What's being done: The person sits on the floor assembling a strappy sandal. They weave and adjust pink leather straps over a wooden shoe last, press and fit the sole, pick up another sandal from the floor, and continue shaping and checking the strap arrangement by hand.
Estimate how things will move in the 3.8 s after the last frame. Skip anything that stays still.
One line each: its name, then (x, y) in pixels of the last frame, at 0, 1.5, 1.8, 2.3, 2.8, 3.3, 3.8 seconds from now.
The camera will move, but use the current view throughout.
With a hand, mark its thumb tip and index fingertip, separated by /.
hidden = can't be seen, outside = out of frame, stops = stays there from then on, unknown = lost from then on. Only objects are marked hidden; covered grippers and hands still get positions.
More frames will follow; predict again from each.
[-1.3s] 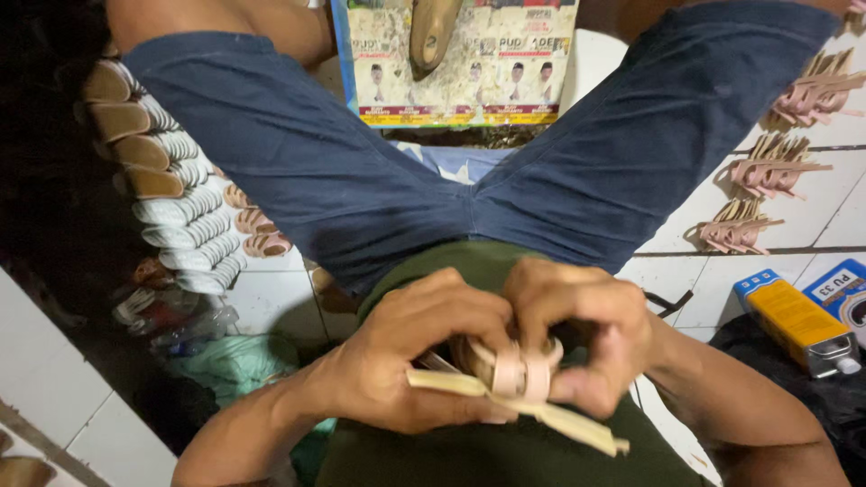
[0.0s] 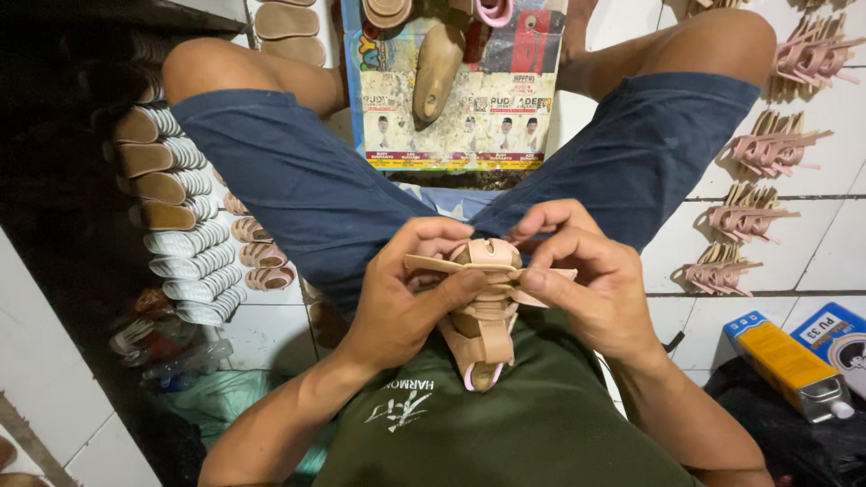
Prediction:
pink strappy sandal on a last: (483, 306) (499, 320) (503, 324) (511, 343) (470, 320) (468, 330) (471, 345)
left hand: (473, 280)/(465, 241) (463, 275)/(472, 271) (461, 274)/(472, 282) (488, 297)/(546, 232) (476, 318)/(449, 281) (467, 324)/(438, 289) (466, 342)/(442, 302)
right hand: (529, 280)/(535, 279) (560, 292)/(564, 285) (564, 296)/(568, 289) (564, 317)/(575, 306) (507, 289)/(517, 283) (521, 276)/(511, 284) (507, 289)/(502, 302)

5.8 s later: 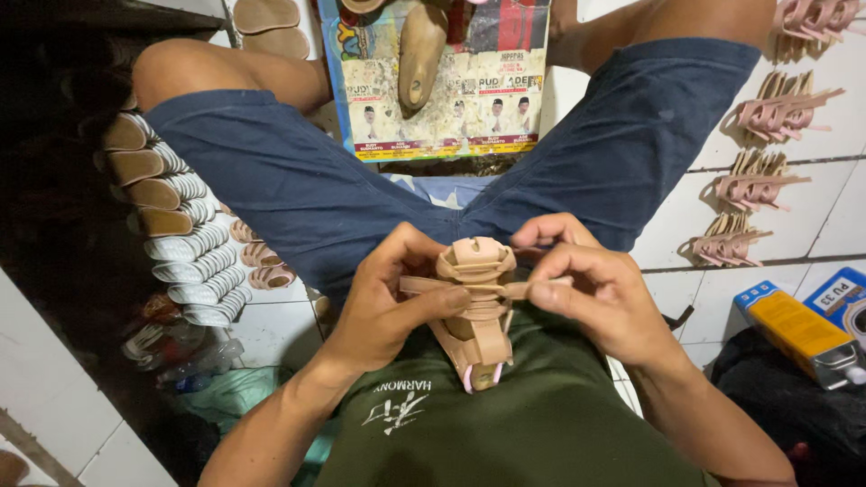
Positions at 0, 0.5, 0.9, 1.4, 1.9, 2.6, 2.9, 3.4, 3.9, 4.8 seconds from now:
pink strappy sandal on a last: (478, 306) (456, 320) (448, 322) (444, 355) (515, 318) (527, 329) (548, 353) (465, 230) (476, 155) (485, 160)
left hand: (462, 296)/(447, 267) (417, 311)/(410, 274) (406, 314)/(398, 280) (405, 347)/(402, 293) (513, 310)/(485, 249) (500, 283)/(511, 272) (529, 317)/(590, 229) (465, 219)/(490, 186) (451, 142)/(463, 109) (500, 214)/(487, 138)
right hand: (537, 298)/(537, 299) (507, 282)/(500, 287) (494, 281)/(490, 295) (474, 331)/(401, 226) (561, 303)/(521, 250) (601, 313)/(550, 262) (618, 361)/(575, 304) (503, 263)/(528, 148) (515, 209)/(541, 145) (519, 223)/(547, 170)

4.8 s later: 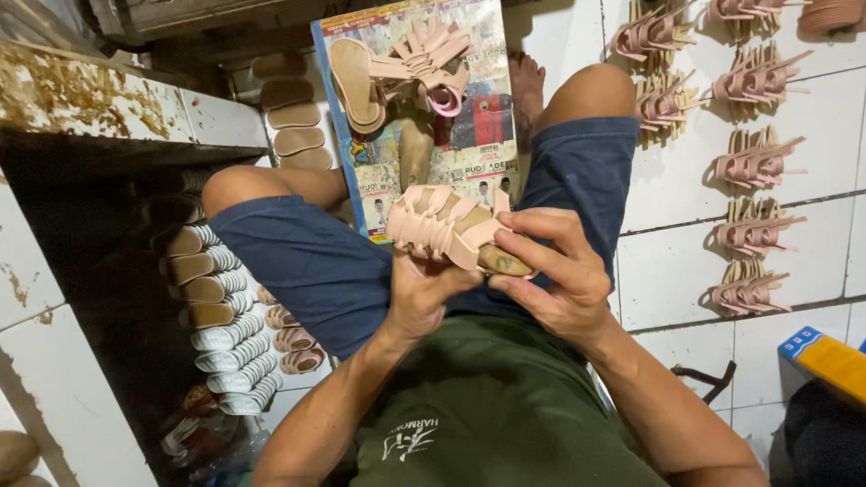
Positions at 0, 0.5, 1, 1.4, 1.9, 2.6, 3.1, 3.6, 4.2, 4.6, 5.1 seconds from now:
pink strappy sandal on a last: (457, 233) (449, 223) (518, 116) (618, 88) (581, 160) (581, 177) (599, 178) (606, 218) (607, 221) (597, 230) (610, 242)
left hand: (476, 274)/(460, 217) (423, 218)/(439, 186) (529, 173)/(504, 152) (588, 168)/(552, 146) (578, 174)/(567, 152) (573, 175)/(564, 162) (583, 201)/(573, 175) (580, 243)/(594, 204) (572, 245)/(557, 226) (576, 254)/(564, 234) (587, 257)/(582, 237)
right hand: (493, 280)/(503, 235) (486, 273)/(498, 221) (578, 152)/(558, 117) (618, 164)/(619, 144) (597, 164)/(604, 143) (600, 165)/(602, 156) (595, 188)/(624, 140) (587, 239)/(610, 199) (608, 197)/(616, 184) (617, 235)/(614, 218) (603, 225)/(597, 199)

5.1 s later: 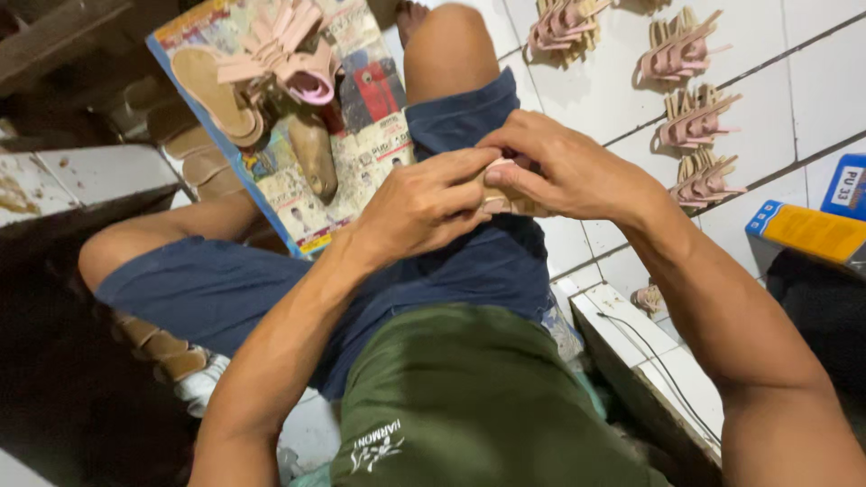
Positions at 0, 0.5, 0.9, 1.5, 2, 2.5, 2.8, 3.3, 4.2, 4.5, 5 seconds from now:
pink strappy sandal on a last: (503, 189) (494, 87) (453, 80) (347, 109) (349, 128) (377, 150) (385, 190) (407, 263) (368, 261) (309, 182) (345, 162)
left hand: (485, 211)/(471, 193) (485, 156)/(419, 108) (439, 136)/(411, 58) (283, 89)/(347, 60) (293, 115)/(328, 72) (393, 190)/(372, 126) (367, 201)/(373, 160) (399, 283)/(381, 243) (258, 245)/(302, 188) (226, 174)/(279, 120) (264, 205)/(227, 139)
right hand: (492, 173)/(482, 146) (523, 130)/(516, 77) (469, 122)/(469, 58) (437, 149)/(427, 101) (387, 193)/(394, 121) (414, 168)/(392, 107) (399, 197)/(382, 149) (419, 231)/(394, 232) (403, 288)/(382, 252) (386, 251)/(370, 226) (392, 209)/(388, 222)

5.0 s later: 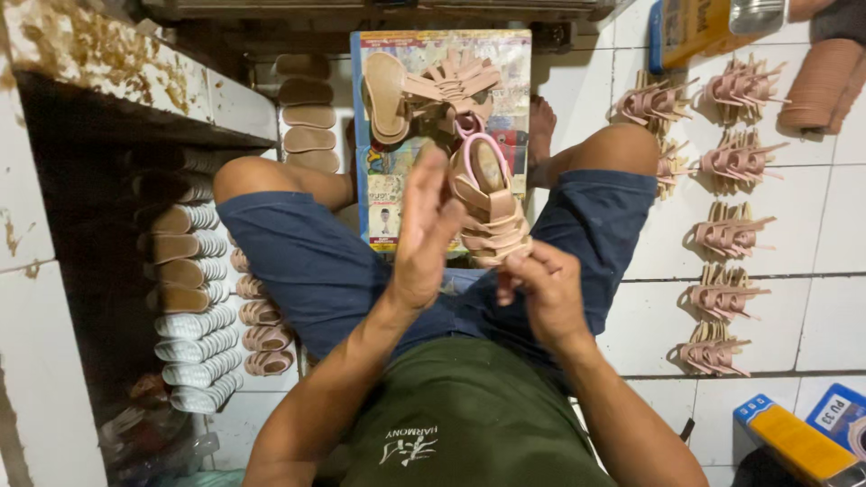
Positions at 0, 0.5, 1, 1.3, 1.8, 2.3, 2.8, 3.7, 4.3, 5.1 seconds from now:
pink strappy sandal on a last: (487, 203) (423, 284) (265, 323) (268, 382) (271, 389) hidden hidden (265, 389) stops
wooden shoe last: (426, 171) (426, 171) (426, 171) (426, 171) (426, 171) (426, 171) (426, 171) (426, 171) (426, 171) (452, 184)
tan insole: (386, 95) (386, 95) (386, 95) (386, 95) (386, 95) (386, 95) (386, 95) (386, 95) (386, 95) (379, 78)
left hand: (457, 210)/(440, 149) (399, 321)/(426, 247) (252, 327)/(261, 312) (246, 376)/(255, 374) (234, 385)/(240, 387) (258, 361)/(259, 365) (270, 345)/(269, 352) (253, 380)/(222, 422) (269, 289)/(278, 281) (391, 55)/(353, 32)
right hand: (511, 256)/(496, 265) (463, 262)/(469, 280) (396, 241)/(388, 237) (354, 293)/(350, 288) (355, 265)/(356, 265) (356, 259)/(360, 264) (358, 258)/(363, 262) (356, 266)/(354, 266) (325, 258)/(321, 260) (464, 192)/(447, 176)

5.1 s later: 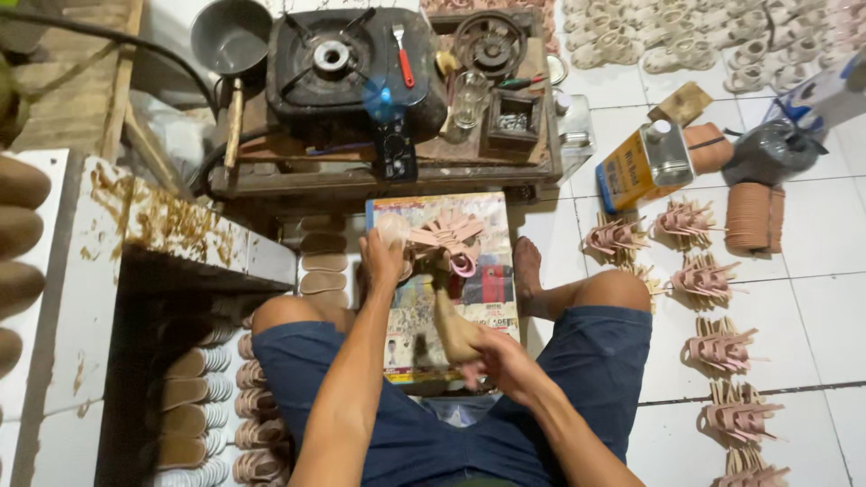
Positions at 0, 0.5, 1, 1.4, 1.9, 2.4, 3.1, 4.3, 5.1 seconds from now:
wooden shoe last: (455, 325) (472, 302) (449, 298) (479, 320) (435, 314) (451, 355) (450, 333) (458, 304) (488, 309)
tan insole: (392, 243) (353, 278) (432, 275) (462, 287) (453, 308) (446, 326) hidden hidden (474, 266)
pink strappy sandal upper: (451, 241) (451, 241) (451, 241) (451, 241) (451, 241) (456, 249) (458, 267) (537, 280) (532, 307)
left hand: (402, 228)/(373, 214) (337, 259)/(355, 241) (476, 328)/(418, 275) (500, 368)/(448, 272) (450, 345)/(409, 285) (474, 386)/(444, 319) (462, 340)/(476, 292) (482, 329)/(454, 266) (511, 369)/(463, 258)
right hand: (466, 332)/(450, 318) (479, 318)/(474, 289) (459, 343)/(478, 291) (495, 363)/(513, 324) (467, 358)/(473, 317) (456, 263)/(460, 257) (448, 254)/(445, 259) (541, 299)/(542, 295) (503, 352)/(527, 318)

